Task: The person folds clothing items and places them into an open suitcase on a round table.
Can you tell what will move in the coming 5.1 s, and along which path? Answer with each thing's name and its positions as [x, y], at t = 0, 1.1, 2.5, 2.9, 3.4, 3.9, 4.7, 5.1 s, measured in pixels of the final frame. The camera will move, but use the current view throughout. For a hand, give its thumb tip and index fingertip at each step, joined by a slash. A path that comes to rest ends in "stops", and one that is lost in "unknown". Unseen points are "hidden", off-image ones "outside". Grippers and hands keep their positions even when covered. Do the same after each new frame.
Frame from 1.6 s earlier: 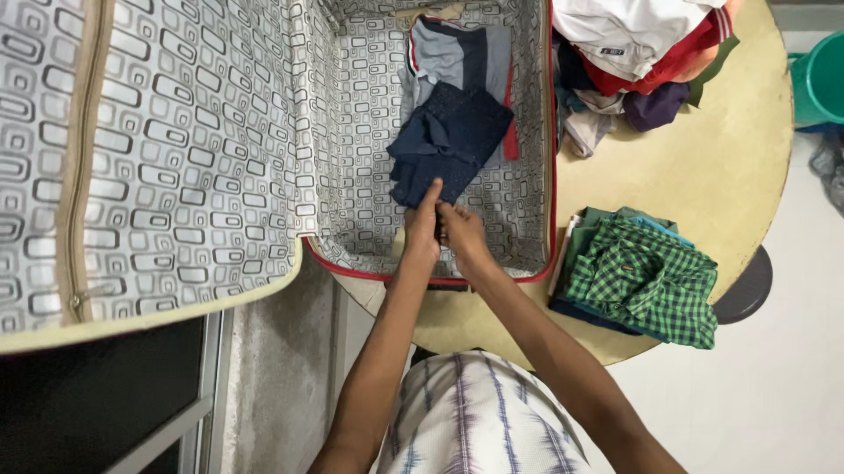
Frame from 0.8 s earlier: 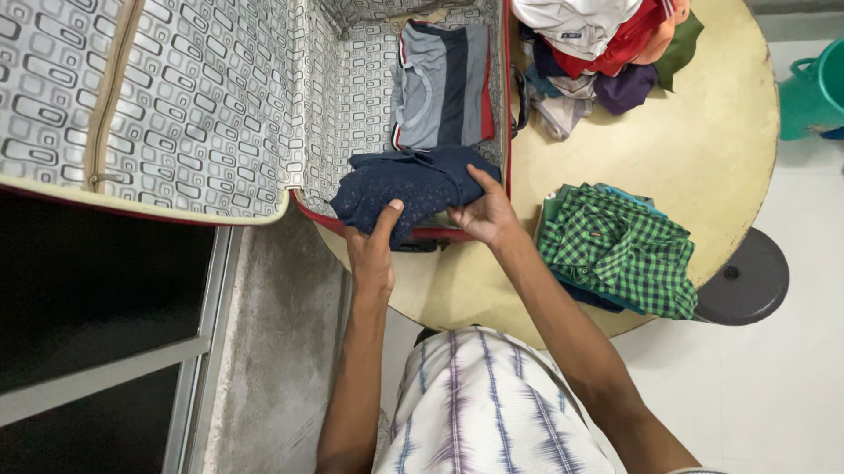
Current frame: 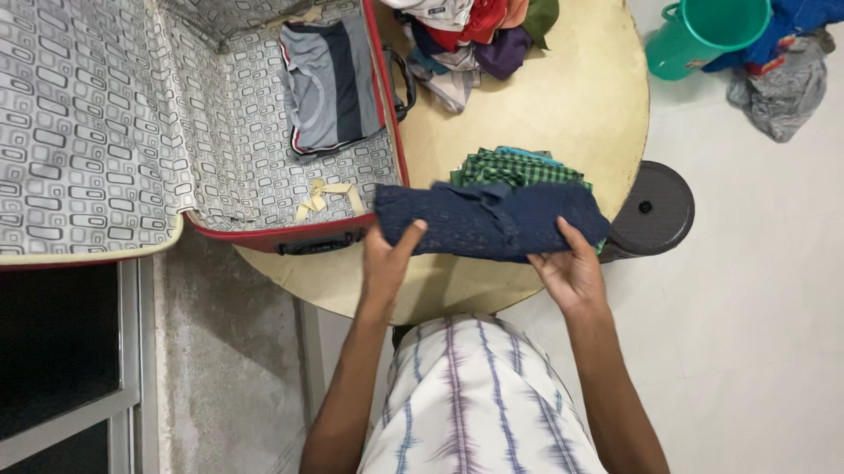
navy blue collared shirt: [488, 220] [528, 213] [552, 222] stops
grey T-shirt with navy and red stripes: [332, 84] [332, 84] [332, 84] [332, 84] [342, 75] [336, 75] [300, 100] [331, 159]
left hand: [421, 222]/[416, 207] [460, 231]/[458, 233] [338, 171]/[345, 167] [343, 153]/[341, 156] [348, 147]/[342, 157] [354, 148]/[352, 157] [290, 94]/[291, 78] [365, 146]/[370, 118]
right hand: [562, 223]/[554, 209] [551, 257]/[546, 257] [382, 161]/[382, 160] [394, 151]/[392, 154] [400, 127]/[399, 131] [396, 122]/[396, 127] [415, 134]/[417, 149] [423, 201]/[448, 146]

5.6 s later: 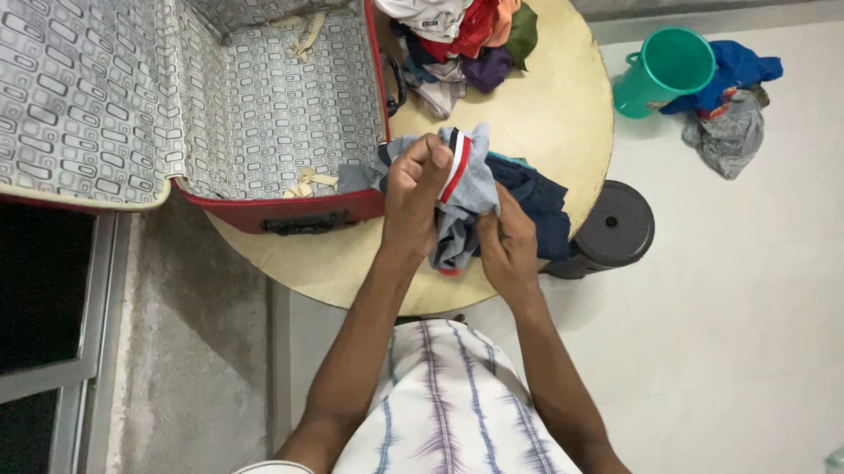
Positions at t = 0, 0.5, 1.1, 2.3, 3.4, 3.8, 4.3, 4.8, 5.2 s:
grey T-shirt with navy and red stripes: [462, 195] [497, 181] [460, 154] [482, 142] [409, 113] [445, 176] [447, 181] [456, 192] [436, 192]
left hand: [441, 147]/[445, 166] [391, 172]/[401, 178] [406, 181]/[388, 156] [390, 53]/[399, 46] unknown
right hand: [485, 204]/[478, 177] [579, 147]/[561, 130] [517, 110]/[497, 95] [581, 112]/[557, 93] [466, 174]/[459, 168] [448, 188]/[460, 138] [461, 213]/[470, 190] [487, 176]/[480, 161] [457, 173]/[448, 157]

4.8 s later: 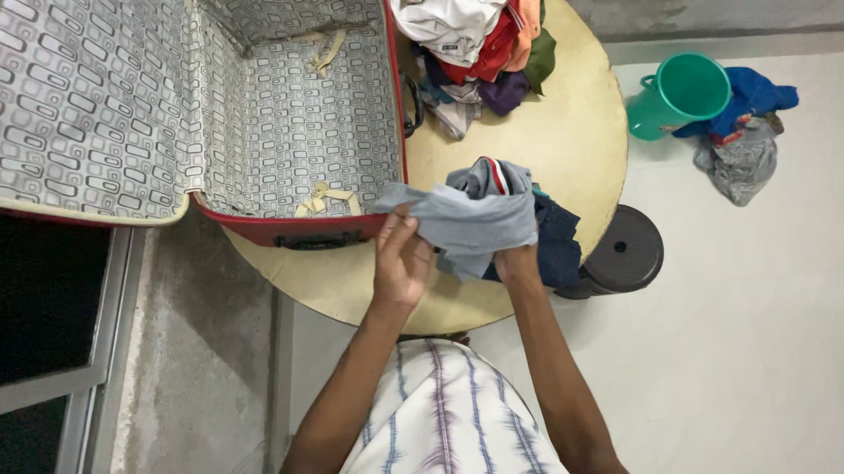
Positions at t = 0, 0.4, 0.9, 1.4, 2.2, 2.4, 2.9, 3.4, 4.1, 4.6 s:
grey T-shirt with navy and red stripes: [475, 217] [453, 215] [451, 222] [442, 233] [486, 39] [479, 35] stops
left hand: [416, 225]/[420, 209] [430, 219]/[436, 210] [429, 203]/[429, 193] [433, 209]/[426, 205] [476, 65]/[461, 48] [466, 76]/[456, 61] [429, 178]/[432, 174] [417, 189]/[423, 184] [410, 236]/[413, 227] [288, 237]/[276, 230]
right hand: [508, 205]/[501, 188] [479, 201]/[469, 184] [472, 254]/[466, 237] [487, 238]/[480, 246] [555, 57]/[513, 59] [543, 68]/[510, 69] [483, 177]/[466, 178] [445, 198]/[433, 191] [434, 238]/[420, 229] [373, 234]/[373, 217]

